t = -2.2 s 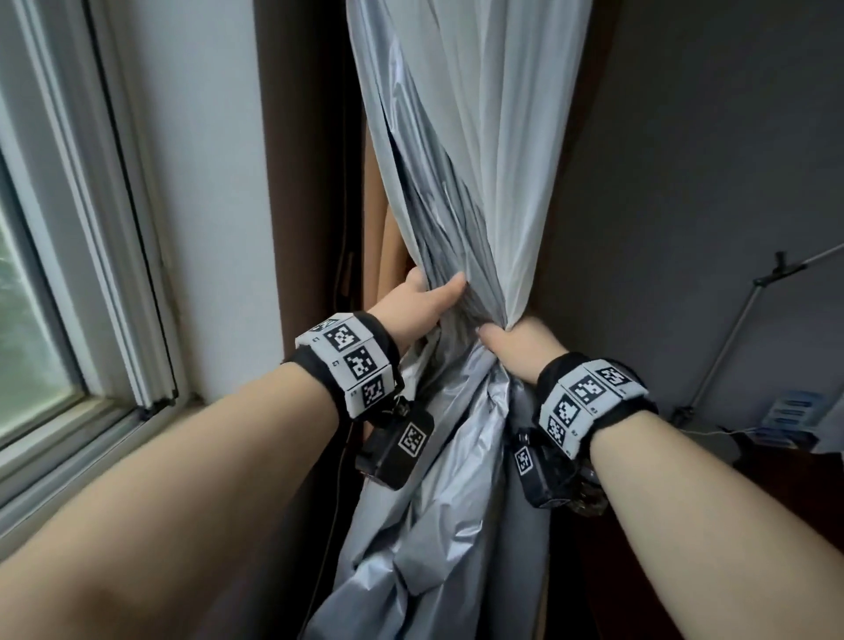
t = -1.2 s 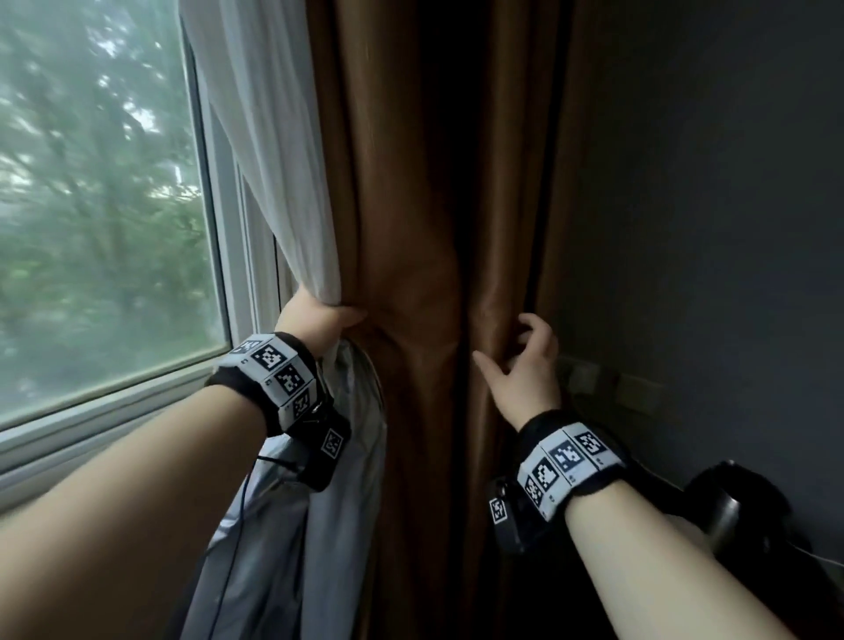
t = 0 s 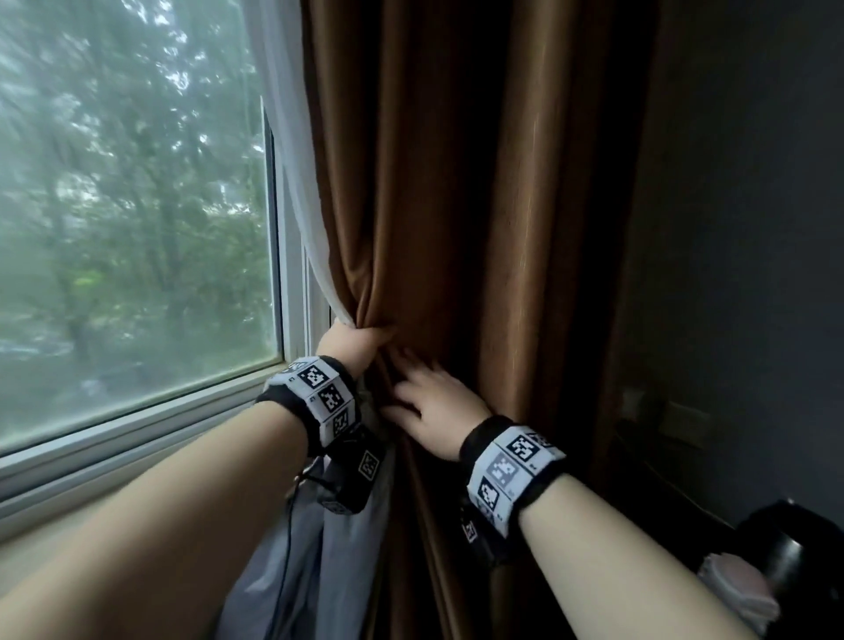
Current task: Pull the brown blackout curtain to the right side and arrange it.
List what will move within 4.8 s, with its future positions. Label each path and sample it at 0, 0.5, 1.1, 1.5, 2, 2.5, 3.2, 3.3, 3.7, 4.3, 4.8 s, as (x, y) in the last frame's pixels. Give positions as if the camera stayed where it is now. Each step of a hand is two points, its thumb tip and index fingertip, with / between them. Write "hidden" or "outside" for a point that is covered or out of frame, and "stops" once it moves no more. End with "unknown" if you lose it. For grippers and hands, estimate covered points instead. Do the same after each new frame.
white sheer curtain: (336, 303) (340, 304) (340, 308) (351, 311) (349, 307) (343, 313) (356, 309) (357, 310) (343, 312) (351, 303) (352, 302)
brown blackout curtain: (455, 303) (453, 322) (463, 329) (471, 336) (451, 332) (449, 340) (465, 335) (453, 336) (442, 330) (459, 334) (447, 326)
left hand: (402, 326)/(372, 308) (404, 326)/(383, 316) (413, 326)/(389, 317) (401, 322)/(367, 300) (397, 332)/(374, 307) (409, 325)/(378, 308) (401, 315)/(372, 298) (403, 314)/(373, 296) (407, 314)/(376, 298) (384, 319)/(345, 299) (391, 320)/(348, 298)
right hand: (386, 405)/(385, 393) (503, 377)/(512, 360) (392, 415)/(371, 368) (527, 349)/(578, 326) (416, 402)/(415, 387) (398, 427)/(378, 381) (569, 357)/(571, 363) (520, 371)/(521, 360) (415, 427)/(386, 391) (542, 352)/(598, 334) (444, 381)/(441, 376)

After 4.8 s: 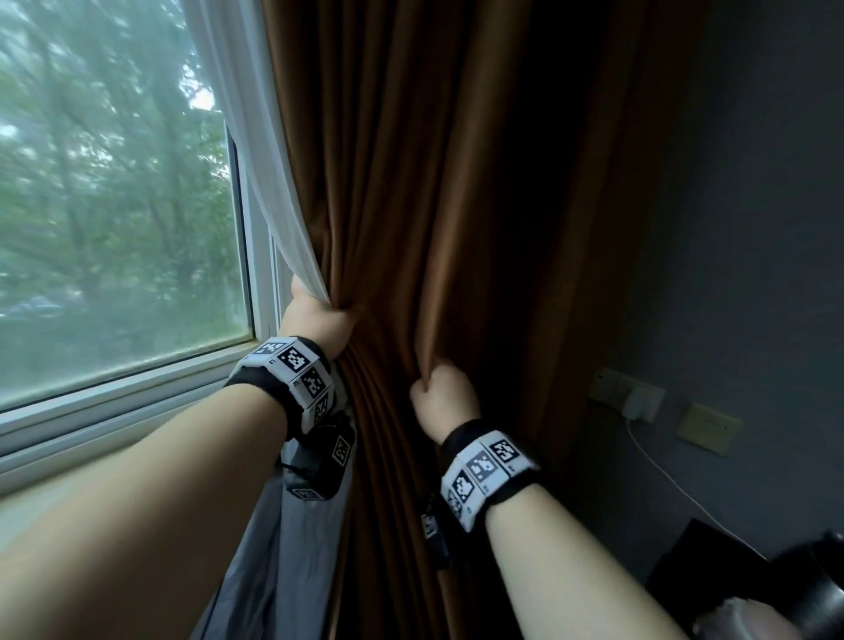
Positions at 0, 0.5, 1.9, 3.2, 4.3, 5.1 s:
white sheer curtain: (310, 277) (329, 288) (339, 291) (356, 281) (335, 278) (331, 282)
brown blackout curtain: (429, 310) (441, 317) (438, 327) (443, 315) (430, 309) (423, 304)
left hand: (357, 300)/(307, 271) (418, 298)/(347, 280) (392, 311)/(339, 274) (391, 303)/(352, 275) (380, 305)/(346, 267) (374, 300)/(340, 266)
right hand: (420, 378)/(420, 369) (377, 396)/(373, 374) (434, 406)/(424, 378) (512, 330)/(513, 320) (490, 304)/(528, 305) (463, 328)/(477, 321)

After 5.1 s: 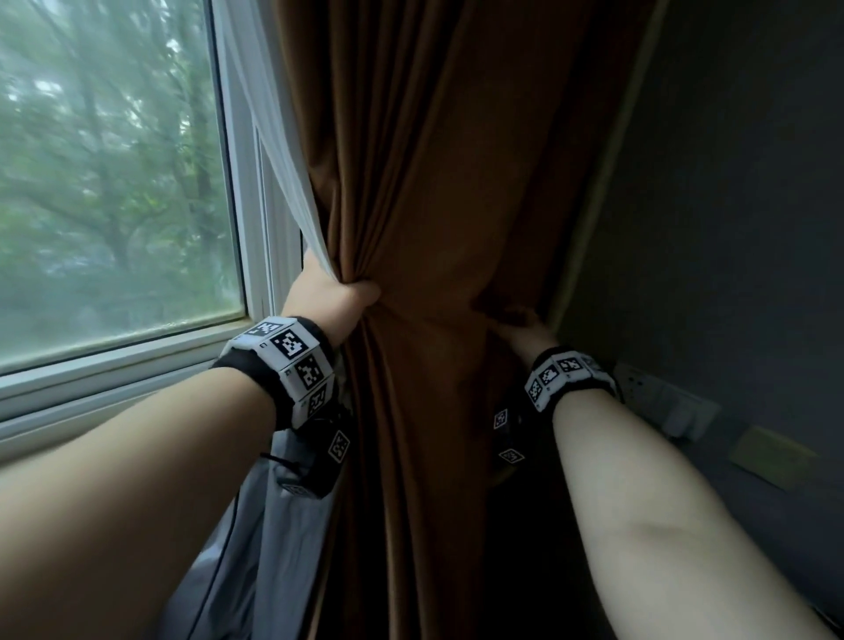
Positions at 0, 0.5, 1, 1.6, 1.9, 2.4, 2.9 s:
white sheer curtain: (320, 257) (320, 255) (320, 246) (317, 248) (318, 246) (298, 241) (303, 240)
brown blackout curtain: (435, 290) (434, 284) (435, 279) (435, 294) (422, 301) (419, 283) (422, 279)
left hand: (372, 283)/(335, 239) (384, 282)/(338, 242) (383, 273)/(339, 238) (402, 287)/(341, 250) (387, 302)/(334, 257) (361, 295)/(343, 249) (374, 308)/(357, 252)
right hand: (482, 321)/(500, 312) (508, 267)/(559, 282) (523, 290)/(539, 291) (390, 383)/(394, 370) (359, 395)/(357, 352) (463, 290)/(478, 268) (489, 278)/(507, 280)

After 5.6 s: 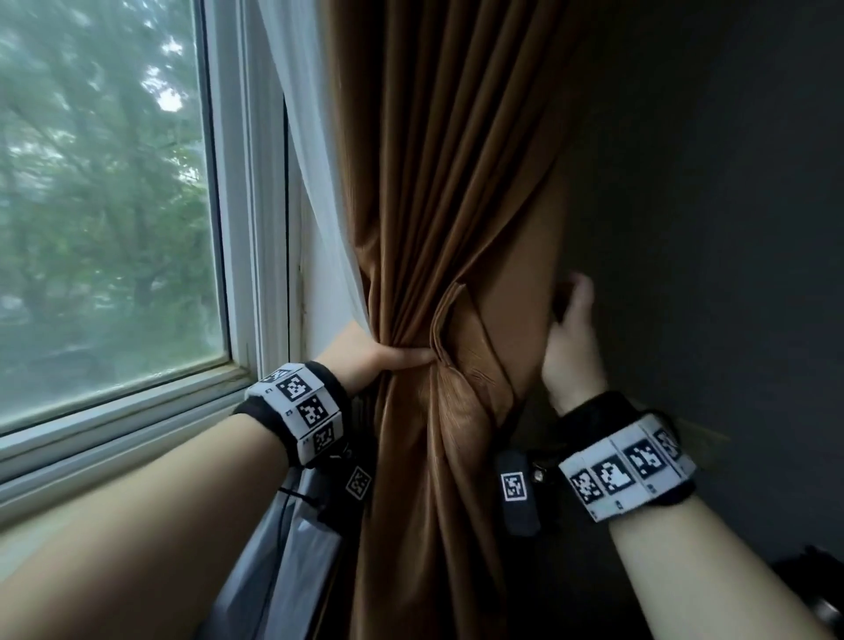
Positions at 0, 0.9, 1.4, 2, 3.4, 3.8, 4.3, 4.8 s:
white sheer curtain: (353, 301) (342, 301) (372, 309) (333, 308) (295, 311) (307, 320) stops
brown blackout curtain: (442, 323) (438, 324) (436, 322) (404, 339) (387, 346) (398, 350) (389, 342) (397, 346)
brown fabric curtain strap: (472, 356) (501, 352) (461, 352) (405, 317) (418, 343) (428, 339) (421, 340) (503, 326)
left hand: (444, 359)/(417, 307) (412, 390)/(428, 349) (440, 376)/(408, 322) (399, 378)/(386, 311) (341, 391)/(360, 378) (353, 383)/(365, 372) (380, 368)/(372, 319) (375, 366)/(370, 323)
right hand: (532, 287)/(536, 264) (481, 366)/(469, 333) (455, 353)/(456, 331) (374, 303)/(390, 315) (424, 346)/(437, 285) (421, 297)/(438, 268) (386, 347)/(387, 255) (551, 311)/(551, 301)

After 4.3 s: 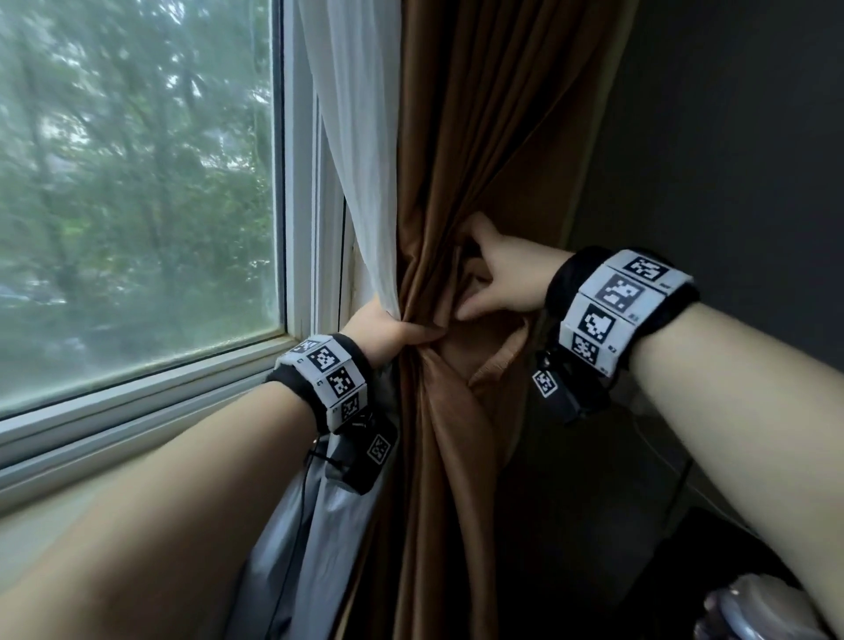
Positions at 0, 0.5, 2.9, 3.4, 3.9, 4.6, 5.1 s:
white sheer curtain: (382, 284) (387, 291) hidden hidden (405, 274) (361, 271) (341, 278)
brown blackout curtain: (455, 310) (460, 315) hidden hidden (480, 311) (446, 303) (438, 291)
brown fabric curtain strap: (481, 310) (545, 303) hidden hidden (520, 313) (446, 276) (339, 343)
right hand: (457, 313)/(455, 234) (594, 288)/(592, 280) unknown

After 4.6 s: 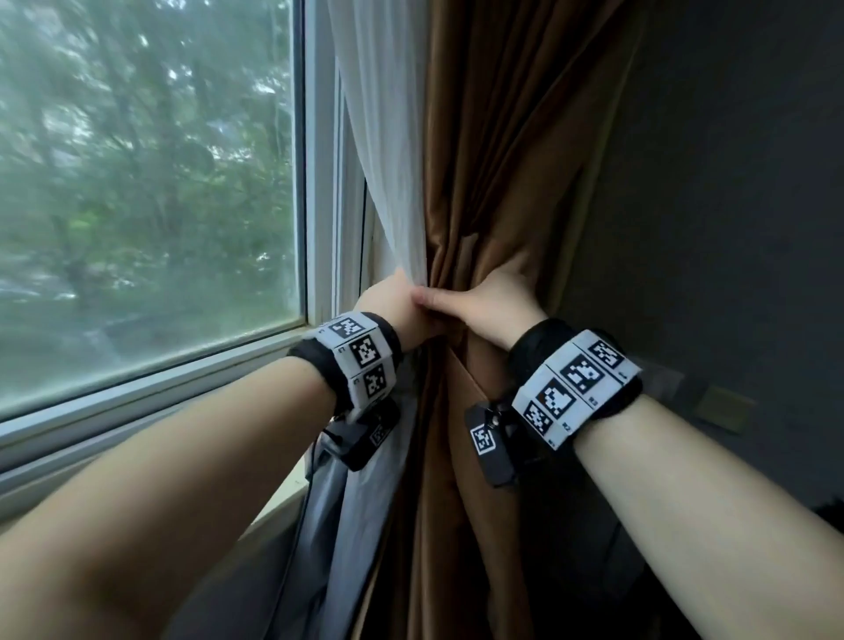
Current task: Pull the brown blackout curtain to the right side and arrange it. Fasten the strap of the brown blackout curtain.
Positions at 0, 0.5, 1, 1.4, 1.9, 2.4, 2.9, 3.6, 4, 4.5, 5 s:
white sheer curtain: (410, 257) (395, 264) (429, 156) stops
brown blackout curtain: (475, 290) (465, 278) (483, 264) (472, 240) (464, 238) (477, 245) (486, 254) (491, 267) (486, 268) (530, 292) (530, 292)
brown fabric curtain strap: (475, 264) (371, 331) (463, 284) (443, 281) (449, 267) (478, 269) (483, 278) (494, 283) (490, 286) (504, 303) (538, 340)
left hand: (447, 321)/(421, 296) (407, 276)/(403, 272) (432, 289)/(466, 260) (458, 248)/(460, 243) (452, 223)/(434, 220) (471, 234)/(468, 211) (485, 250)/(477, 246) (496, 243)/(473, 246) (496, 252)/(463, 260) (474, 268)/(486, 244) outside
right hand: (412, 290)/(519, 246) (424, 264)/(522, 242) (505, 297)/(485, 302) (429, 247)/(484, 231) (449, 267)/(512, 232) (483, 295)/(475, 304) (479, 298)/(469, 307) (484, 298)/(481, 315) (481, 295)/(478, 309) (500, 327)/(534, 327) (145, 442)/(205, 303)

